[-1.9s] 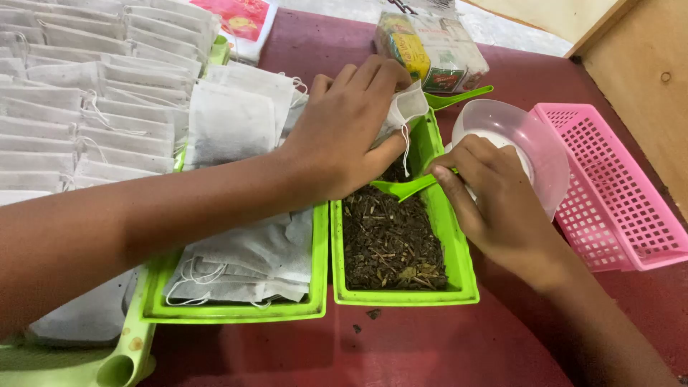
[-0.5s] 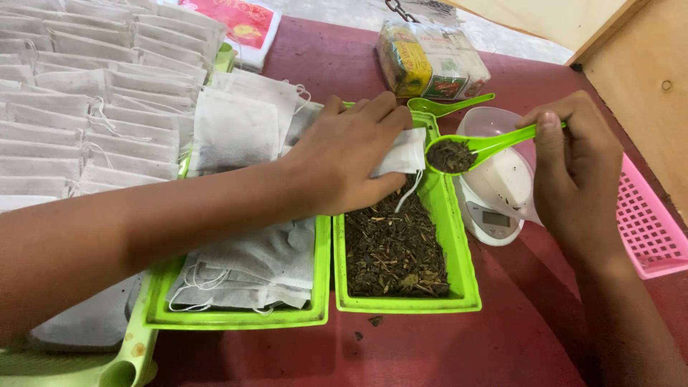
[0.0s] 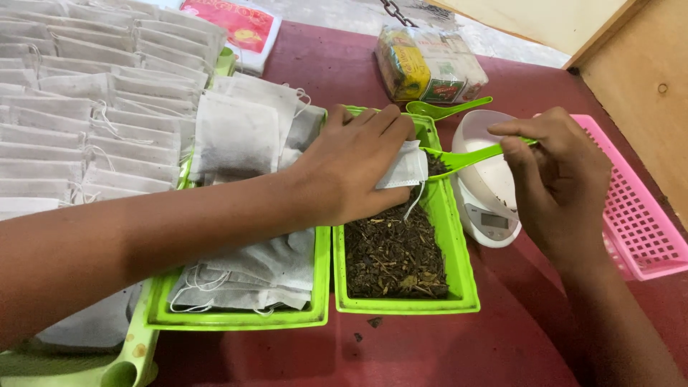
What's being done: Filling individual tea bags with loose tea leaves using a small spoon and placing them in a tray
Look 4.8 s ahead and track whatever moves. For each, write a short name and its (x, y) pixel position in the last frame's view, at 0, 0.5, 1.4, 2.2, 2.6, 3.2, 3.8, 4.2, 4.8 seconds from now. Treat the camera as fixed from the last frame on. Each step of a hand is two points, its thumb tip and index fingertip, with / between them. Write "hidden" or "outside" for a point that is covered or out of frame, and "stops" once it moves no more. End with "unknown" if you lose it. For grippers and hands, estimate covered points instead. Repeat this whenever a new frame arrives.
green plastic spoon: (464, 159) (432, 174) (404, 182) (437, 188) stops
white drawstring tea bag: (402, 167) (415, 176) (385, 110) (475, 138) (472, 151) (491, 135) (455, 139) (450, 159) (446, 180)
left hand: (408, 193)/(407, 143) (434, 200)/(441, 169) (386, 117)/(414, 59) (448, 177)/(448, 88) (438, 175)/(446, 145) (437, 170)/(435, 145) (433, 165)/(439, 140) (440, 175)/(436, 157) (426, 175)/(420, 179)
right hand: (508, 133)/(495, 132) (470, 185)/(460, 176) (432, 189)/(440, 188) (458, 177)/(457, 150) (446, 183)/(452, 167) (456, 174)/(478, 180) (456, 174)/(449, 156) (456, 174)/(455, 161) (450, 180)/(442, 176)

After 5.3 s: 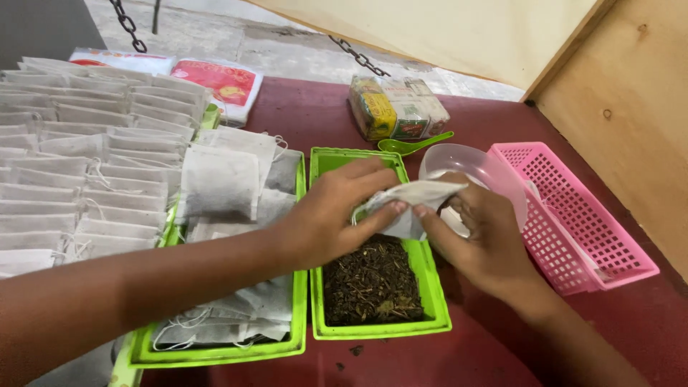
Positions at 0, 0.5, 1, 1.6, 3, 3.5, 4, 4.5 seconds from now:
white drawstring tea bag: (412, 205) (479, 164) (475, 181) (465, 189) stops
left hand: (404, 207)/(398, 204) (478, 164)/(498, 126) (466, 187)/(473, 160) (464, 155)/(471, 145) (469, 163)/(447, 180) (470, 165)/(459, 164) (467, 162)/(459, 160) (464, 165)/(448, 168)
right hand: (417, 212)/(416, 199) (496, 163)/(491, 137) (477, 190)/(484, 158) (497, 164)/(510, 159) (483, 185)/(502, 157) (487, 174)/(503, 164) (511, 168)/(508, 192) (488, 174)/(507, 172)

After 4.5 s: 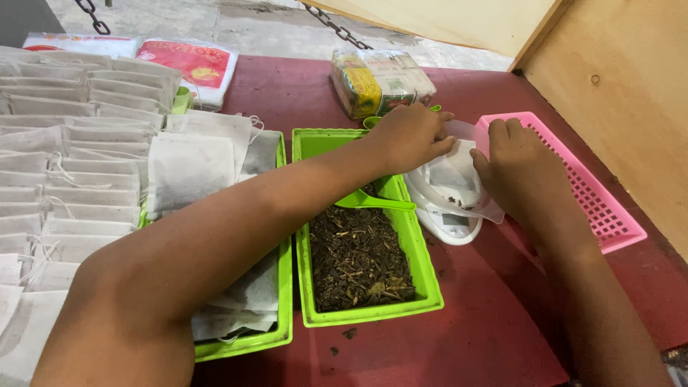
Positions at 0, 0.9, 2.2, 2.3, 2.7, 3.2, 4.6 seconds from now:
white drawstring tea bag: (453, 172) (453, 172) (470, 134) (482, 120) (410, 112) (205, 209) hidden
left hand: (453, 142)/(438, 146) (453, 141)/(451, 139) (470, 126)/(485, 91) (489, 115)/(481, 101) (412, 107)/(394, 81) (208, 187)/(194, 180) (269, 215)/(280, 167)
right hand: (479, 150)/(498, 147) (482, 147)/(495, 136) (492, 115)/(498, 108) (506, 107)/(506, 100) (496, 129)/(530, 95) (331, 228)/(325, 208) (558, 111)/(555, 116)

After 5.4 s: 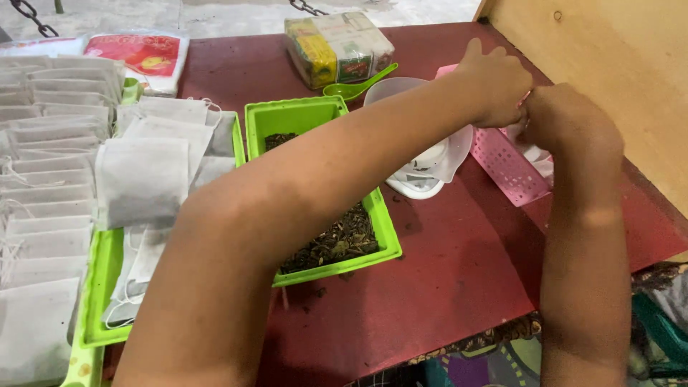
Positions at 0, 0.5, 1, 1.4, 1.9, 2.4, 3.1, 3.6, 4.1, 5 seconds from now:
white drawstring tea bag: (520, 131) (493, 71) (335, 96) (307, 174) (322, 174) (293, 172) (297, 175) (301, 180) (298, 170) (304, 172)
left hand: (520, 109)/(513, 97) (504, 49)/(498, 43) (304, 76)/(293, 80) (300, 164)/(270, 161) (315, 175)/(311, 172) (289, 138)/(302, 137) (316, 196)/(300, 180) (303, 184)/(297, 183) (307, 195)/(305, 171) (311, 209)/(312, 129)
right hand: (527, 137)/(523, 143) (512, 64)/(512, 60) (380, 113)/(385, 82) (345, 153)/(356, 116) (347, 155)/(343, 138) (319, 181)/(328, 161) (314, 187)/(328, 186) (307, 205)/(310, 200) (331, 174)/(323, 172) (333, 179)/(323, 169)

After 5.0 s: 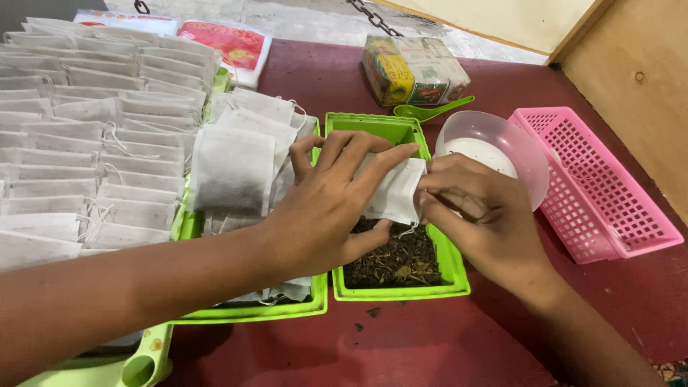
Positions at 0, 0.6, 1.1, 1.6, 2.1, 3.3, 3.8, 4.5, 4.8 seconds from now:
green plastic spoon: (382, 180) (382, 180) (382, 180) (422, 188) (413, 160) (426, 199) (437, 189) (437, 190) (441, 183)
white drawstring tea bag: (391, 189) (396, 186) (388, 195) (383, 196) (379, 199) (375, 199) (370, 193) stops
left hand: (386, 225)/(411, 150) (396, 237)/(417, 141) (383, 229)/(404, 159) (367, 229)/(400, 155) (362, 213)/(387, 162) (385, 244)/(394, 157) (376, 226)/(386, 162) stops
right hand: (418, 202)/(413, 190) (416, 207)/(415, 175) (420, 200)/(421, 174) (421, 198)/(426, 176) (449, 165)/(446, 155) (452, 183)/(431, 187) (473, 162)/(454, 172) (481, 156)/(462, 168) (486, 149)/(467, 158)

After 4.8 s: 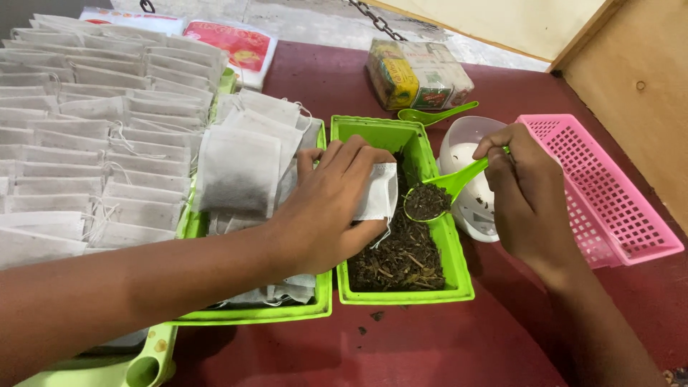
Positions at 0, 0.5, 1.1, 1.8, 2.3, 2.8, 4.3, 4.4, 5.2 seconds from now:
green plastic spoon: (449, 186) (457, 186) (437, 193) (414, 192) (430, 179) (412, 207) stops
white drawstring tea bag: (375, 193) (376, 200) (376, 205) (380, 192) (371, 163) (416, 175) (443, 151) (473, 140) (484, 156)
left hand: (383, 224)/(390, 166) (387, 229)/(392, 174) (390, 239)/(395, 180) (391, 229)/(409, 164) (372, 152)/(386, 135) (421, 162)/(439, 129) (435, 174)/(441, 159) (459, 162)/(453, 155) (497, 138)/(496, 100)
right hand: (495, 153)/(476, 162) (511, 152)/(486, 159) (471, 160)/(453, 156) (444, 215)/(444, 217) (448, 191)/(453, 186) (445, 220)/(442, 162) (442, 187)/(442, 174) (461, 177)/(461, 155) (515, 149)/(540, 117)

